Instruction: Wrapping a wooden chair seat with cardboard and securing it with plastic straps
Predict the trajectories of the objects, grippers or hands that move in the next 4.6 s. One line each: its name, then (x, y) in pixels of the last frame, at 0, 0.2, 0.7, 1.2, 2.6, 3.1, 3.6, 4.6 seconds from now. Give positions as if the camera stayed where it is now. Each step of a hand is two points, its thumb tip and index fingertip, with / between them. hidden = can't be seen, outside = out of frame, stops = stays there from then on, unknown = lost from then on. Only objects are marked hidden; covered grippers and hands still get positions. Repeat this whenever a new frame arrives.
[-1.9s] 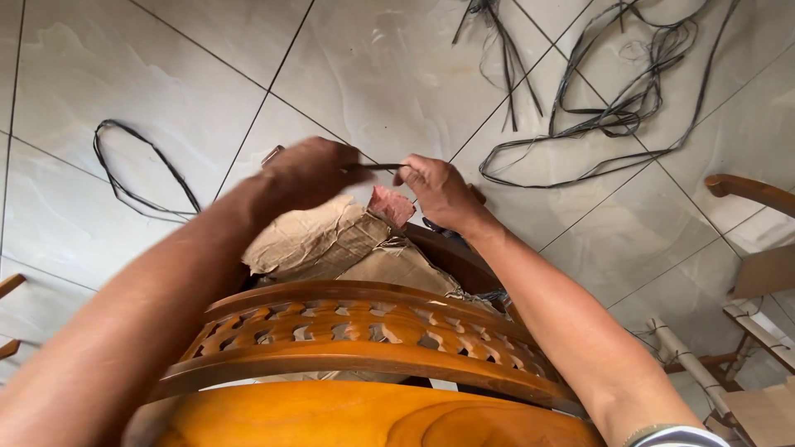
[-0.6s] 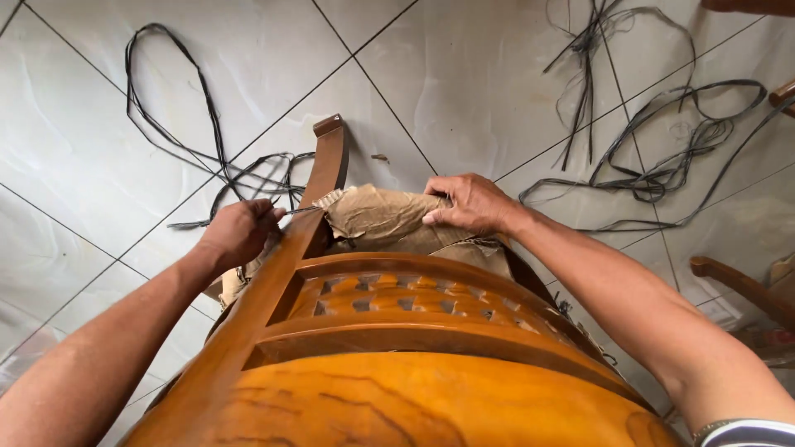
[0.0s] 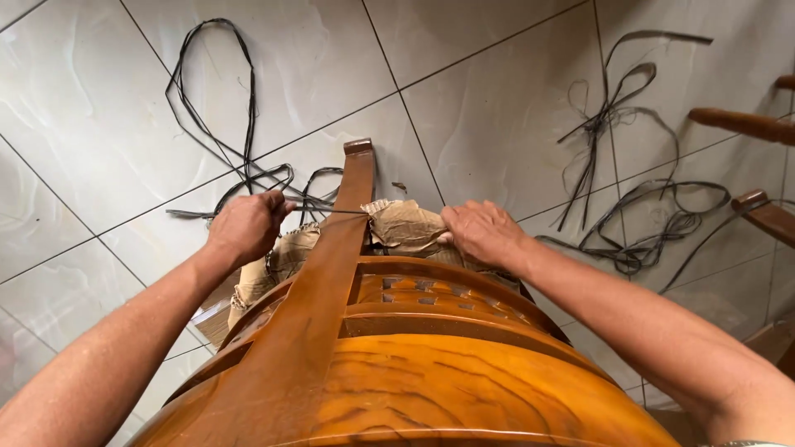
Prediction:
long black plastic strap: (313, 209) (313, 210) (319, 220) (349, 239) (281, 255) (291, 258) (302, 265) (344, 300)
left hand: (291, 206)/(283, 222) (294, 205)/(287, 219) (302, 217)/(297, 225) (336, 240)/(336, 251) (329, 262)/(328, 260) (342, 290)/(340, 286) (341, 298)/(346, 296) (394, 385)/(399, 381)
right hand: (446, 239)/(456, 227) (436, 240)/(432, 207) (424, 243)/(416, 219) (508, 423)/(502, 336) (384, 288)/(365, 261) (391, 263)/(375, 243) (387, 282)/(376, 264) (324, 226)/(296, 188)

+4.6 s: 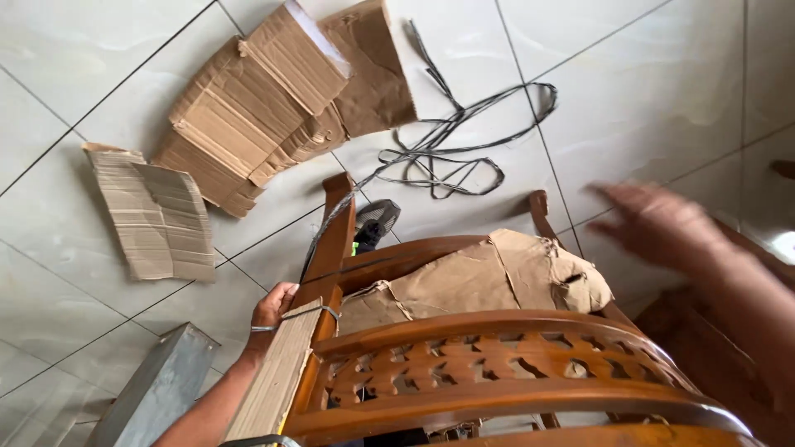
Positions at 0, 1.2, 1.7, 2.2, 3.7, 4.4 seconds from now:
long black plastic strap: (354, 192) hidden hidden (364, 306) outside outside
right hand: (597, 228)/(598, 185) outside unknown

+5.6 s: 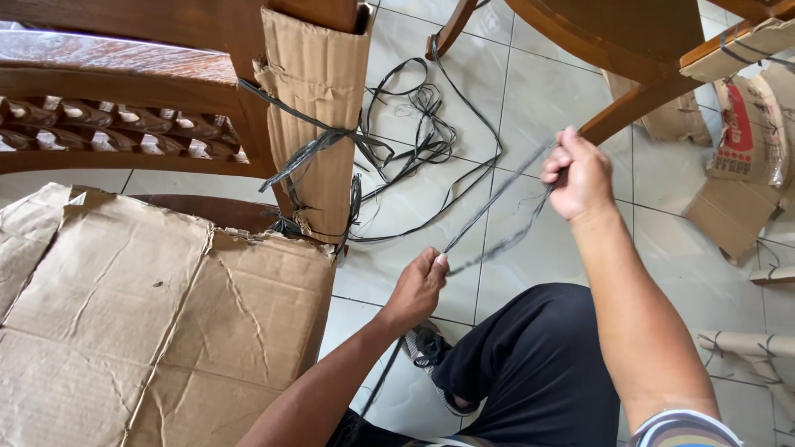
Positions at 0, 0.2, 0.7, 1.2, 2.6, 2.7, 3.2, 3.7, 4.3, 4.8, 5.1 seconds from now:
long black plastic strap: (499, 196) (510, 211) (454, 228) (449, 199) (291, 179) (277, 179) (230, 207) (215, 228) (123, 289) (108, 317) (93, 338)
left hand: (444, 256)/(450, 277) (458, 267)/(458, 281) (446, 258)/(454, 277) (448, 256)/(452, 275) (244, 162)/(207, 162) (234, 155)/(213, 159) (126, 218)/(141, 224) (46, 288)/(70, 287) outside outside outside
right hand: (571, 128)/(561, 137) (590, 122)/(580, 132) (493, 198)/(489, 236) (450, 192)/(442, 204) (383, 182)/(376, 174) (397, 182)/(389, 173) (381, 186)/(361, 170) (418, 160)/(404, 139) (383, 274)/(371, 281) outside outside

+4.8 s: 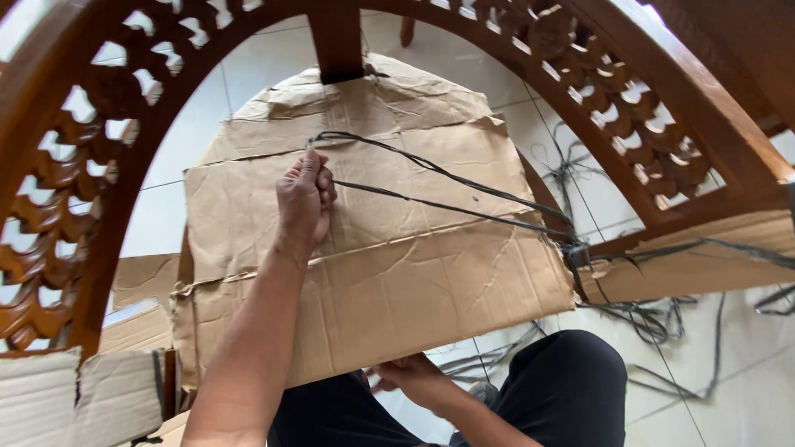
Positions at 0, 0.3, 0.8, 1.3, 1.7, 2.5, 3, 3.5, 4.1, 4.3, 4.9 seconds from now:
long black plastic strap: (429, 186) (411, 186) (347, 188) (311, 215) (271, 208) (259, 224) (240, 238) (202, 265) (247, 256) (260, 255) (216, 284)
left hand: (310, 151)/(322, 161) (291, 159)/(304, 172) (249, 172)/(266, 180) (180, 184)/(199, 186) (154, 199)/(166, 196) (230, 222)/(255, 223) (226, 240)/(243, 236) (213, 318)/(212, 292) (183, 418)/(211, 418) (157, 373)/(210, 344) (120, 347)/(141, 353)
right hand: (380, 370)/(372, 369) (400, 320)/(390, 303) (401, 181)/(402, 181) (343, 226)/(344, 229) (288, 213)/(294, 218) (286, 226)/(279, 229) (257, 240)/(252, 245) (244, 261)/(242, 262) (269, 261)/(278, 254) (276, 251)/(284, 243) (306, 228)/(308, 220)

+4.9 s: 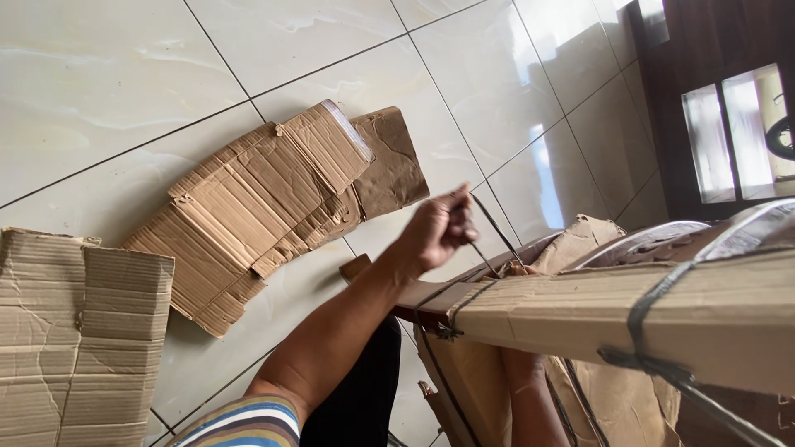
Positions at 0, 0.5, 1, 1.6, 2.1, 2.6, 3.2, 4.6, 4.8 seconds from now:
long black plastic strap: (497, 236) (373, 222) (368, 253) (381, 348) (359, 403) outside outside outside outside
left hand: (464, 181)/(461, 204) (234, 153)/(245, 173) (213, 311)/(229, 345) outside outside (349, 437)/(346, 435) outside (691, 433)/(669, 441) (702, 418)/(680, 428)
right hand: (538, 298)/(542, 296) (547, 273)/(556, 267) (540, 300)/(556, 291) (392, 443)/(370, 373) outside/(359, 434) outside outside outside outside

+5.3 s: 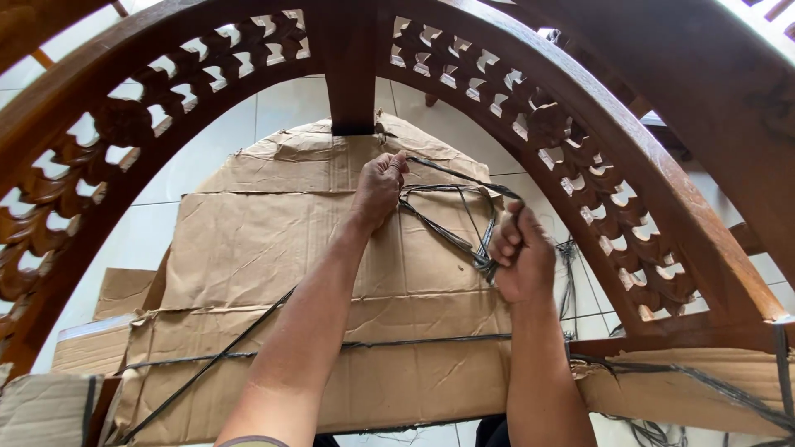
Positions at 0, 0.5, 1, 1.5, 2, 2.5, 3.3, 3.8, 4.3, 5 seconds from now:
long black plastic strap: (447, 178) (420, 185) (417, 180) (410, 175) (386, 181) (437, 199) (404, 189) (385, 185) (376, 196) (376, 183)
left hand: (402, 151)/(409, 172) (392, 136)/(403, 150) (395, 124)/(405, 131) (386, 125)/(394, 130) (353, 104)/(361, 103) (390, 204)/(375, 201) (394, 207)/(385, 198) (379, 199)/(370, 190) (338, 236)/(340, 241) (348, 211)/(344, 211)
right hand: (527, 211)/(511, 208) (430, 218)/(417, 217) (393, 196)/(386, 201) (384, 202)/(381, 207) (388, 211)/(375, 222) (430, 207)/(416, 220) (410, 156)/(408, 169) (403, 148)/(409, 152) (415, 141)/(415, 150) (416, 132)/(413, 143)

